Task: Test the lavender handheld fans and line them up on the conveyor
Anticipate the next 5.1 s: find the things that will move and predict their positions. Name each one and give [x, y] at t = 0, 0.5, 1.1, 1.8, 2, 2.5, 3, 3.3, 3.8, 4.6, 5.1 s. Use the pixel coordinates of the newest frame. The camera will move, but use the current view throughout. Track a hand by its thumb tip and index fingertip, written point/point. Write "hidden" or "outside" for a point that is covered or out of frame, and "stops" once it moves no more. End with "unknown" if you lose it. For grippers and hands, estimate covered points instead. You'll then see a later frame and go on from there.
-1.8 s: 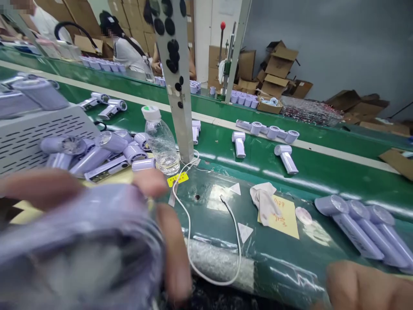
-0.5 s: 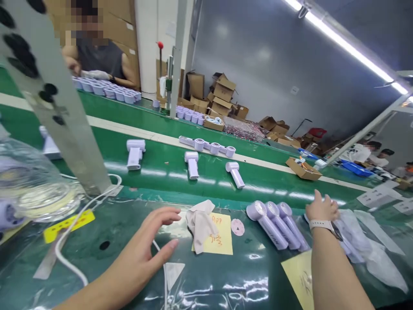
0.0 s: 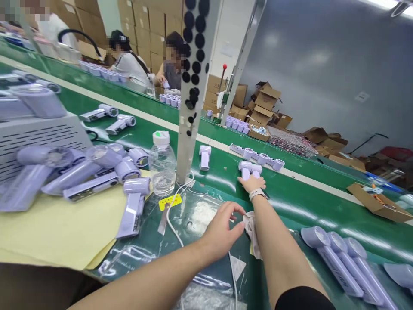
lavender handheld fan: [245, 170] [224, 203] [204, 189] [200, 193] [194, 190] [203, 196] [223, 184] [223, 193] [230, 196] [224, 197] [222, 193]
lavender handheld fan: [256, 171] [233, 206] [221, 185] [220, 185] [216, 185] [223, 188] [259, 198] [263, 202] [261, 201] [256, 207] [255, 204]
white charging cable: [181, 244] [181, 244] outside outside outside outside outside stops
left hand: [244, 224]/[244, 215] [226, 188]/[233, 197] [190, 179]/[215, 193] [182, 184]/[212, 199] [178, 177]/[208, 196] [186, 193]/[218, 203] [230, 195]/[229, 195] [244, 219]/[238, 196] [248, 220]/[242, 203] [243, 215]/[238, 204] [240, 211]/[236, 196]
right hand: [246, 179]/[251, 176] [232, 214]/[229, 208] [212, 241]/[209, 248] [221, 235]/[212, 247] [227, 229]/[219, 243] [228, 226]/[222, 241] [252, 221]/[252, 205] [258, 218]/[257, 206] [256, 216]/[258, 204] [254, 217]/[254, 211] [256, 213]/[254, 205]

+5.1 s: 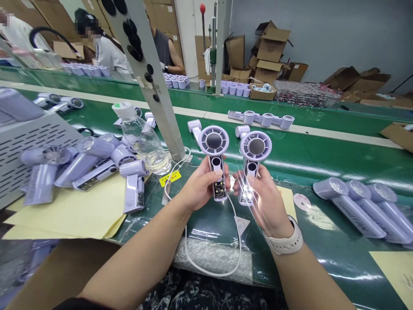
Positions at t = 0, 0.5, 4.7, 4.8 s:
lavender handheld fan: [216, 161] [219, 162] [66, 274] [145, 243]
left hand: [226, 172]/[224, 159] [230, 171]/[221, 162] [80, 304]/[107, 228] [115, 296]/[112, 218]

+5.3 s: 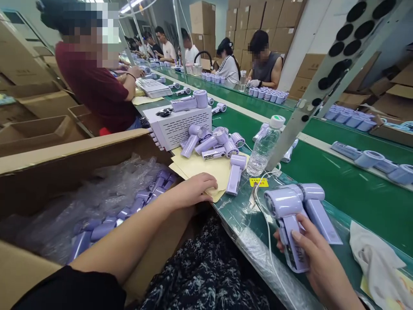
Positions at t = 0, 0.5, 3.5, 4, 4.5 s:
lavender handheld fan: [288, 224] [285, 227] hidden [297, 228] [277, 223]
clear bubble wrap bag: hidden hidden hidden [173, 173] [226, 218]
pale yellow sheet: [200, 171] [208, 175] stops
left hand: [210, 197]/[216, 190] [206, 174]/[200, 179] unknown
right hand: [288, 225]/[286, 214] [286, 227]/[278, 216] unknown

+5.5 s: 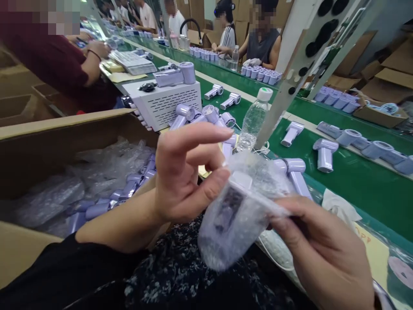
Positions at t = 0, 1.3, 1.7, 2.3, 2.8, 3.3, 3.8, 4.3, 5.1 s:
lavender handheld fan: [325, 152] [325, 152] [354, 144] [366, 153] [397, 178] [296, 154] [292, 152] [296, 152] [304, 151]
lavender handheld fan: [292, 132] [292, 132] [292, 132] [285, 155] [279, 179] [251, 159] [252, 164] [250, 171] [249, 167]
white charging cable: [269, 254] [269, 254] [269, 254] [269, 254] [269, 254] [273, 260] [246, 261] [257, 263] [261, 259]
right hand: [260, 217]/[253, 221] [264, 202]/[257, 204] [342, 153]/[336, 154] unknown

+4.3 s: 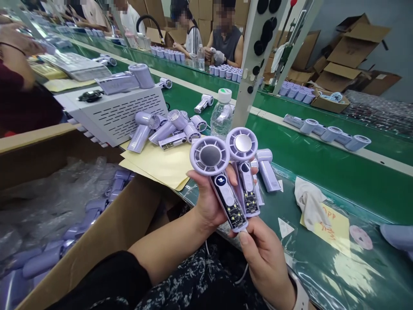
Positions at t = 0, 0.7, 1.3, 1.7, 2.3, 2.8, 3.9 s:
lavender handheld fan: [245, 168] [246, 165] [318, 216] [319, 224] [318, 225] [320, 230] [335, 249]
lavender handheld fan: [219, 180] [221, 177] [260, 188] [270, 200] [273, 203] [272, 207] [291, 223]
white charging cable: [236, 282] [236, 277] [243, 269] stops
left hand: [189, 161]/[229, 186] [202, 167]/[236, 180] [267, 215]/[266, 187] [279, 228]/[273, 203] [281, 231]/[275, 206] [281, 223]/[271, 207] [282, 219]/[272, 202]
right hand: [241, 229]/[233, 242] [272, 216]/[264, 226] [300, 229]/[293, 211] [302, 233]/[292, 223] [301, 236]/[293, 222] [309, 234]/[294, 227] [340, 239]/[316, 229]

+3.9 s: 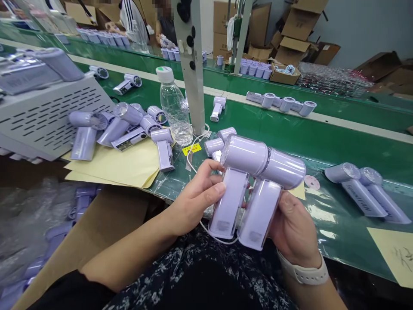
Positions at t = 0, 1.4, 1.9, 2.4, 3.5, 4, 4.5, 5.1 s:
lavender handheld fan: [215, 148] [215, 148] [215, 148] [215, 148] [208, 153] [180, 156] [179, 157] [169, 156]
lavender handheld fan: [270, 195] [324, 222] [312, 208] [301, 196] hidden hidden hidden hidden
lavender handheld fan: [235, 184] [261, 204] [271, 187] [286, 164] hidden hidden hidden hidden
lavender handheld fan: [217, 108] [217, 108] [217, 108] [217, 108] [217, 108] [224, 90] [171, 144] [161, 143]
white charging cable: [219, 240] [219, 240] [219, 240] [219, 240] [219, 240] [219, 240] [221, 241] [213, 261]
left hand: [228, 184]/[226, 173] [262, 206]/[267, 179] unknown
right hand: [279, 187]/[263, 184] [286, 221]/[307, 189] unknown

